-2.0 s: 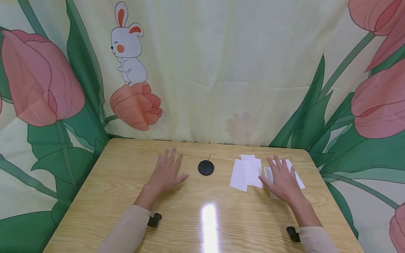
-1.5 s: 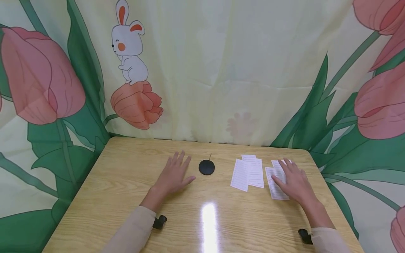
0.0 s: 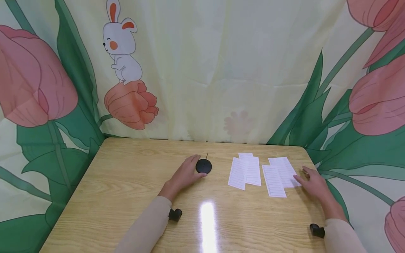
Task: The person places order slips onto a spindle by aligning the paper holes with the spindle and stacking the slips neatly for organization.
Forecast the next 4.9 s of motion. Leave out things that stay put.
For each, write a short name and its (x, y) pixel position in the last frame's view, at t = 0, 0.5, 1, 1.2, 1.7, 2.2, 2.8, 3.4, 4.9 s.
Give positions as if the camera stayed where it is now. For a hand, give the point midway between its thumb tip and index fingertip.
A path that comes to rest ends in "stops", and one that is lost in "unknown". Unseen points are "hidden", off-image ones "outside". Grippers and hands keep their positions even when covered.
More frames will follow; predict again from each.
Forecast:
white lined order slip: (285, 171) (285, 171) (286, 171) (286, 171) (288, 171) (290, 172) (290, 171) (294, 170) (296, 165)
right hand: (303, 172) (302, 178) (303, 180) (303, 180) (302, 181) (303, 182) (305, 181) (310, 177) (309, 171)

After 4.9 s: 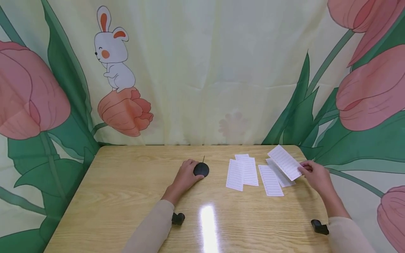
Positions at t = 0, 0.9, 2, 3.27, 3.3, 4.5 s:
white lined order slip: (286, 162) (271, 162) (247, 155) (226, 158) (226, 158) (222, 158)
left hand: (204, 170) (202, 167) (200, 153) (211, 152) (211, 152) (207, 153)
right hand: (303, 168) (287, 166) (264, 158) (242, 162) (242, 162) (238, 160)

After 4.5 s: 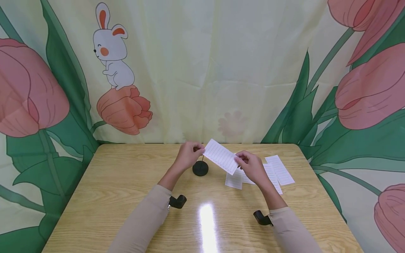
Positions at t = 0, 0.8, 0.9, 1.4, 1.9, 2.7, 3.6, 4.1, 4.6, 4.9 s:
white lined order slip: (221, 157) (221, 157) (221, 157) (221, 158) (221, 158) (220, 159) (219, 162) (218, 165) (217, 168) (216, 169)
left hand: (206, 151) (206, 151) (206, 152) (207, 151) (206, 151) (206, 154) (206, 155) (206, 157) (205, 159) (204, 160)
right hand: (237, 159) (236, 160) (236, 160) (236, 160) (236, 161) (236, 161) (234, 165) (233, 169) (231, 173) (230, 174)

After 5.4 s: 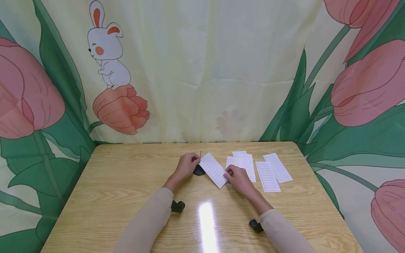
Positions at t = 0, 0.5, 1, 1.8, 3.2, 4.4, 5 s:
left hand: (202, 161) (202, 163) (202, 164) (202, 163) (196, 161) (189, 163) (190, 162)
right hand: (227, 175) (226, 177) (226, 178) (233, 175) (289, 171) (293, 174) (297, 170)

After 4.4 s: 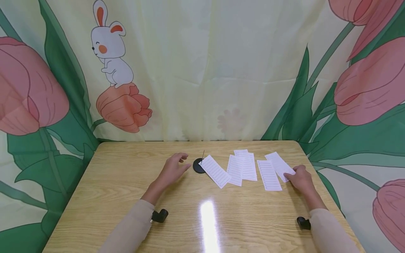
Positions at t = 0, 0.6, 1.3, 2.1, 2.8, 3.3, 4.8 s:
white lined order slip: (280, 166) (283, 164) (284, 153) (256, 149) (235, 146) (227, 148) (223, 154)
left hand: (191, 161) (192, 160) (193, 155) (205, 144) (214, 141) (209, 143) (207, 148)
right hand: (295, 173) (299, 169) (298, 158) (271, 152) (250, 150) (241, 152) (236, 157)

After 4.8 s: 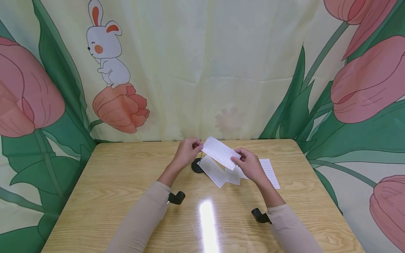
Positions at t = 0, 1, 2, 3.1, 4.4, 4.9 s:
white lined order slip: (221, 153) (219, 157) (215, 165) (214, 170) stops
left hand: (205, 147) (204, 150) (203, 156) (202, 161) stops
right hand: (234, 157) (232, 160) (229, 168) (227, 174) (255, 172) (274, 176)

